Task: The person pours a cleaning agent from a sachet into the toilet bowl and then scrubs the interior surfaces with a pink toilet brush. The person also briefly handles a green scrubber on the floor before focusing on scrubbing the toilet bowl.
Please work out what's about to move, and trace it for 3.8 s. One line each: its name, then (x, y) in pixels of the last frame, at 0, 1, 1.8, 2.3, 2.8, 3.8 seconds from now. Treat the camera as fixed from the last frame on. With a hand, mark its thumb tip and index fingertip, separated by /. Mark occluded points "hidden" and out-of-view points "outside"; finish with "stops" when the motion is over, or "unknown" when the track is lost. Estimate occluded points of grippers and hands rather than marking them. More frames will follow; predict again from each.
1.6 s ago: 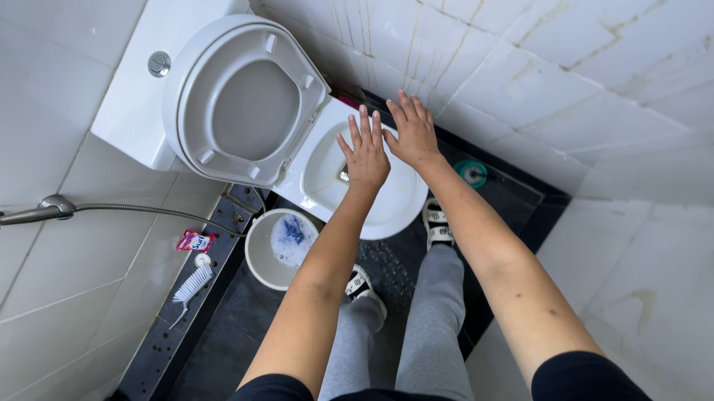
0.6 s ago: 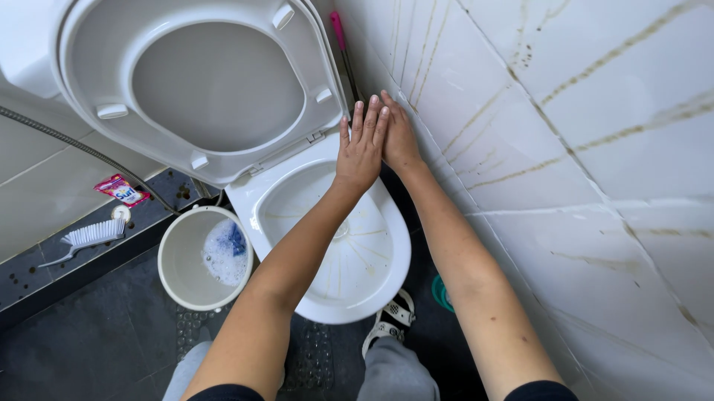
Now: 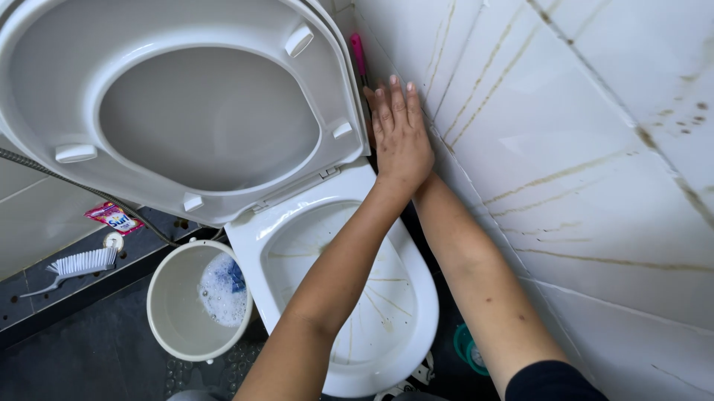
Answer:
pink toilet brush: (363, 74) (365, 71) (415, 193) (426, 291) (382, 391) outside
left hand: (414, 130)/(406, 85) (425, 112)/(409, 53) (447, 223)/(461, 190) outside/(492, 400) outside outside
right hand: (373, 131)/(377, 100) (406, 102)/(399, 55) (420, 204)/(422, 186) (465, 306)/(450, 281) (421, 395)/(396, 373) outside

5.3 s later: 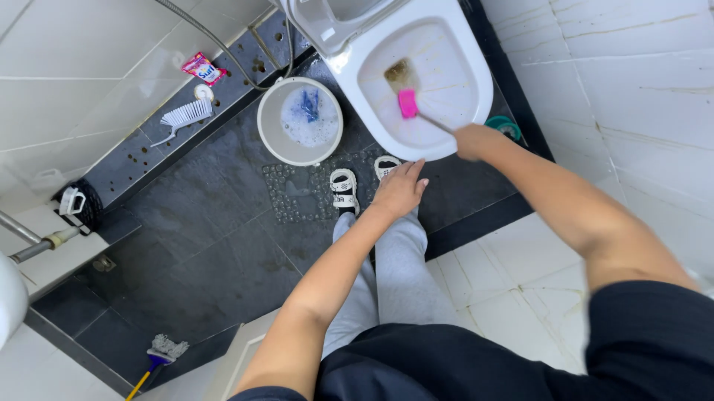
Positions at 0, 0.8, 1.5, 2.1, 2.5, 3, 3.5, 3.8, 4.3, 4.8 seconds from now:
pink toilet brush: (435, 123) (414, 109) (429, 143) (399, 114) (396, 110) (393, 111) (391, 121) (411, 102) (407, 102) (417, 88)
left hand: (425, 182)/(421, 159) (435, 160)/(437, 126) (468, 150)/(480, 156) (421, 137)/(419, 148) (407, 133)/(414, 133) (408, 133)/(415, 134) (399, 144)/(405, 148) (422, 123)/(430, 125) (414, 126)/(419, 135) (417, 118)/(419, 127)
right hand: (465, 147)/(463, 146) (445, 141)/(438, 129) (462, 185)/(464, 178) (418, 156)/(414, 159) (412, 142)/(398, 129) (420, 143)/(404, 127) (406, 146)/(398, 132) (433, 137)/(421, 118) (420, 147)/(414, 126) (423, 128)/(419, 109)

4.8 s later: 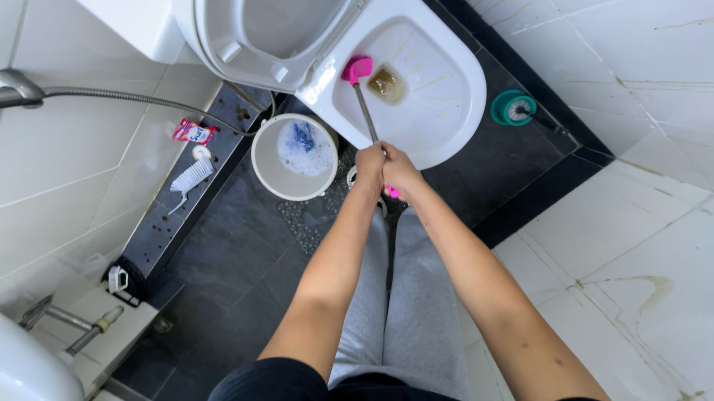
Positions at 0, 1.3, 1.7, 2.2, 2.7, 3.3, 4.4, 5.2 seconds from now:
pink toilet brush: (368, 119) (397, 99) (392, 92) (392, 90) (389, 91) (389, 106) (381, 105) (395, 102)
left hand: (379, 146)/(386, 153) (401, 123)/(397, 133) (398, 118)/(401, 129) (400, 120)/(395, 127) (391, 111)/(391, 122) (389, 133)/(393, 142) (386, 128)/(388, 136) (389, 130)/(386, 133)
right hand: (381, 163)/(373, 142) (398, 135)/(393, 119) (399, 132)/(396, 113) (392, 124)/(387, 118) (386, 125)/(381, 119) (387, 147)/(386, 126) (382, 146)/(381, 130) (381, 147)/(383, 132)

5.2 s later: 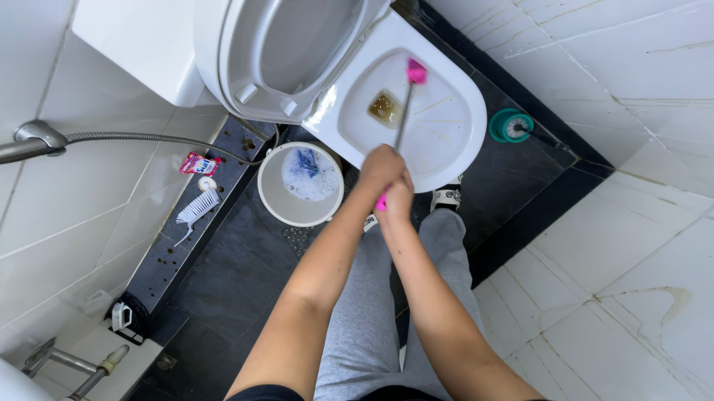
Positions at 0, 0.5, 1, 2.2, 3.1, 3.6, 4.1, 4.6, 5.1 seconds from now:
pink toilet brush: (402, 126) (413, 130) (414, 134) (396, 131) (418, 152) (414, 167) (391, 128) (392, 143) (399, 144)
left hand: (397, 153)/(394, 155) (409, 165)/(405, 165) (414, 161)/(409, 164) (404, 153)/(401, 160) (420, 184)/(412, 185) (402, 185)/(408, 192) (387, 155)/(395, 158) (383, 163)/(385, 174) (394, 170)/(398, 180)
right hand: (389, 171)/(391, 155) (399, 174)/(399, 158) (409, 171)/(404, 162) (401, 161)/(396, 162) (413, 191)/(410, 182) (396, 208)/(401, 191) (383, 184)/(391, 169) (375, 187)/(380, 177) (393, 204)/(397, 190)

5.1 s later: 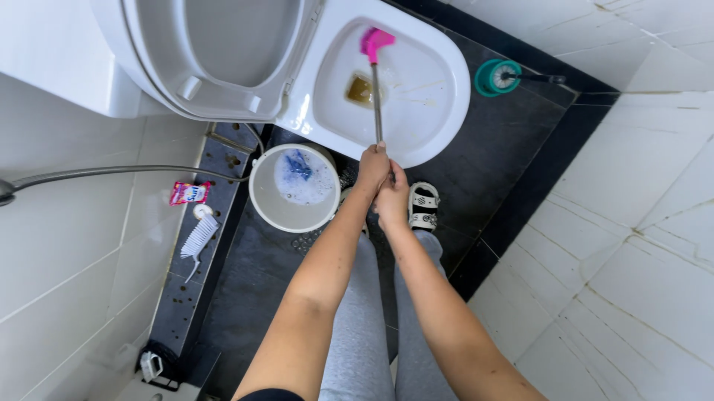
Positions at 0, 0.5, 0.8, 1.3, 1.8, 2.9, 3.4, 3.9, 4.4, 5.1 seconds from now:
pink toilet brush: (377, 111) (367, 102) (355, 138) (340, 127) (343, 136) (375, 148) (390, 126) (376, 118) (363, 110) (362, 121)
left hand: (380, 140)/(387, 150) (370, 136)/(380, 135) (375, 158)/(385, 164) (362, 152)/(374, 155) (357, 161)/(368, 162) (384, 166)/(376, 151) (414, 114)/(409, 114) (394, 110)/(387, 99) (417, 93)/(414, 92) (418, 99)/(414, 103)
right hand: (384, 174)/(385, 159) (371, 167)/(375, 148) (385, 187)/(378, 167) (378, 175)/(368, 159) (370, 183)/(363, 164) (404, 179)/(393, 158) (397, 109)/(405, 110) (354, 85)/(362, 111) (385, 58)/(386, 82) (379, 60)/(388, 93)

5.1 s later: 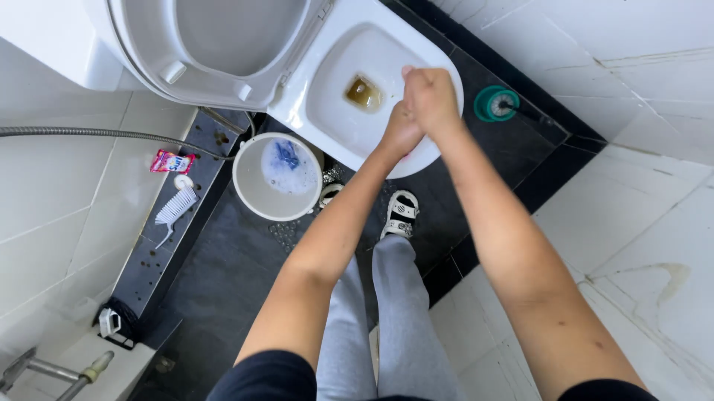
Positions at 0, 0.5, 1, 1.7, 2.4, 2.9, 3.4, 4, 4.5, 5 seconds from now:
pink toilet brush: (376, 119) (374, 127) (366, 137) (409, 136) (403, 125) (355, 101) (426, 113) (407, 115) (413, 116) (376, 111)
left hand: (433, 106)/(427, 109) (418, 113)/(413, 107) (436, 101)/(424, 100) (429, 93)/(428, 84) (472, 86)/(466, 92) (430, 78)/(420, 81) (437, 105)/(429, 91) (401, 119)/(401, 133) (410, 137)/(416, 138) (403, 143)/(394, 147)
right hand: (406, 63)/(409, 97) (398, 90)/(396, 114) (445, 42)/(440, 80) (402, 57)/(409, 76) (461, 42)/(461, 69) (458, 37)/(448, 66) (374, 108)/(377, 120) (349, 152)/(358, 160) (382, 151)/(395, 161) (344, 149)/(354, 158)

